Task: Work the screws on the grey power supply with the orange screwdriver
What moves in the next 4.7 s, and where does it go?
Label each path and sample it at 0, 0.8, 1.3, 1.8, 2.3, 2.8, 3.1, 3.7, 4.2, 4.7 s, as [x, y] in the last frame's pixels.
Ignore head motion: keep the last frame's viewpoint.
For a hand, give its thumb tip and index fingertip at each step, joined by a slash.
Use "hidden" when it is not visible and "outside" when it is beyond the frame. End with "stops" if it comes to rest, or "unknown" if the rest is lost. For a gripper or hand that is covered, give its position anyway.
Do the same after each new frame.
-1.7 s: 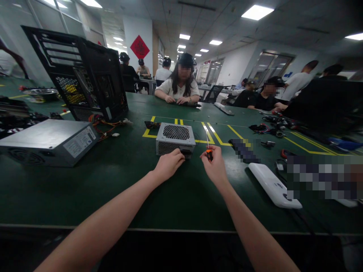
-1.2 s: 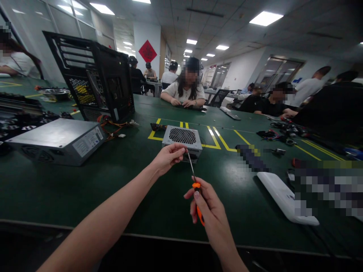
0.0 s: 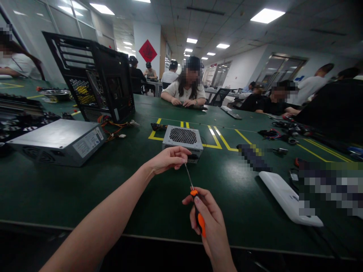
orange and black screwdriver: [195, 193] [197, 194] [198, 193] [204, 188] [204, 183] [203, 181] stops
left hand: [186, 162]/[191, 155] [189, 162]/[189, 163] [193, 160]/[192, 164] [191, 162]/[196, 161] [191, 160]/[196, 158] stops
right hand: [196, 196]/[192, 192] [199, 195]/[195, 198] [202, 192]/[194, 193] [206, 189]/[202, 187] [205, 185]/[201, 181] [205, 182]/[201, 179] [205, 181]/[202, 178] [204, 180]/[200, 178] [205, 180]/[200, 178] [206, 180]/[205, 180]

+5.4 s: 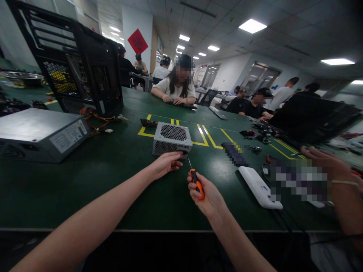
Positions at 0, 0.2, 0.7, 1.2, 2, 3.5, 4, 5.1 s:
orange and black screwdriver: [193, 173] [193, 172] [194, 170] [197, 170] [196, 171] [201, 175] [204, 175] [195, 173]
left hand: [181, 156]/[185, 153] [181, 157]/[185, 153] [182, 157]/[186, 153] [183, 156]/[189, 148] [181, 154]/[183, 150] [182, 155]/[184, 150] [189, 159]/[192, 157] [187, 159]/[191, 157]
right hand: [195, 175]/[192, 174] [193, 178]/[196, 172] [191, 181]/[191, 174] [201, 178]/[198, 172] [198, 179]/[197, 176] [202, 177]/[201, 178] [205, 177]/[203, 179] [198, 179]/[196, 175]

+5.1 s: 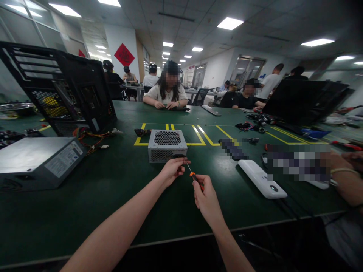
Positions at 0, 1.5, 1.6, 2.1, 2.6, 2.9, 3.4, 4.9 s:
orange and black screwdriver: [193, 175] [191, 172] [190, 172] [192, 172] [192, 172] [192, 172] [181, 186] [158, 187]
left hand: [184, 162]/[188, 159] [184, 160]/[187, 159] [184, 160]/[187, 159] [183, 161]/[186, 158] [184, 162]/[187, 158] [179, 158]/[182, 153] [177, 156]/[179, 145] [176, 156]/[178, 154]
right hand: [196, 181]/[194, 177] [195, 184]/[190, 173] [193, 185]/[189, 174] [196, 185]/[191, 178] [195, 184]/[193, 178] [193, 184]/[195, 176] [190, 181]/[195, 176] [148, 218]/[151, 196]

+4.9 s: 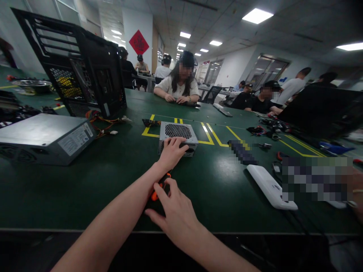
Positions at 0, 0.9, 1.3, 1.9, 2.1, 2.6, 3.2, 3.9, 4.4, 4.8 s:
orange and black screwdriver: [164, 180] [199, 172] [199, 172] [198, 170] [196, 170] [201, 169] [197, 167] [192, 167] stops
right hand: [153, 208]/[157, 187] [201, 187]/[198, 174] [199, 181]/[202, 173] [199, 181]/[194, 174] [197, 184]/[190, 182] [202, 179]/[197, 171] [196, 176]/[198, 171] [194, 183]/[189, 171] [196, 180]/[192, 171] [195, 182]/[192, 172]

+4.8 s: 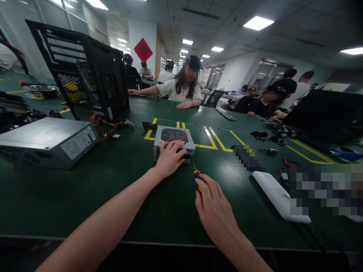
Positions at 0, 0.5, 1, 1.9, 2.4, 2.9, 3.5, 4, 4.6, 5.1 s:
orange and black screwdriver: [197, 174] [198, 175] [196, 182] [194, 180] [195, 179] [195, 178] [195, 179] [196, 178] stops
left hand: [183, 158]/[186, 155] [183, 158]/[185, 156] [183, 158]/[185, 157] [183, 159]/[183, 156] [183, 158]/[185, 155] [187, 166]/[190, 164] [187, 165]/[191, 162] [188, 161]/[191, 162] stops
right hand: [199, 190]/[195, 179] [199, 189]/[199, 178] [192, 191]/[194, 176] [192, 193]/[194, 189] [195, 191]/[193, 186] [193, 191]/[194, 185] [194, 193]/[193, 187] [196, 192]/[193, 188] [196, 189]/[199, 182] [197, 189]/[199, 182]

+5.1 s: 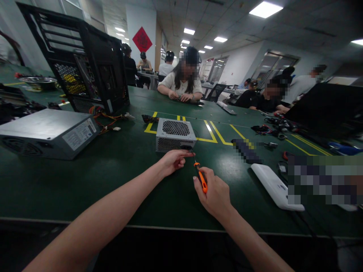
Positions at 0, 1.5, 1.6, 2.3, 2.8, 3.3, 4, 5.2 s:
left hand: [190, 153]/[193, 152] [183, 149]/[187, 148] [182, 149]/[186, 148] [179, 148]/[181, 146] [182, 145]/[188, 135] [181, 144]/[184, 137] stops
right hand: [196, 179]/[198, 172] [196, 179]/[194, 172] [196, 179]/[194, 172] [195, 180]/[192, 175] [197, 176]/[197, 168] [200, 180]/[195, 175] [195, 181]/[192, 177] [195, 179]/[192, 176]

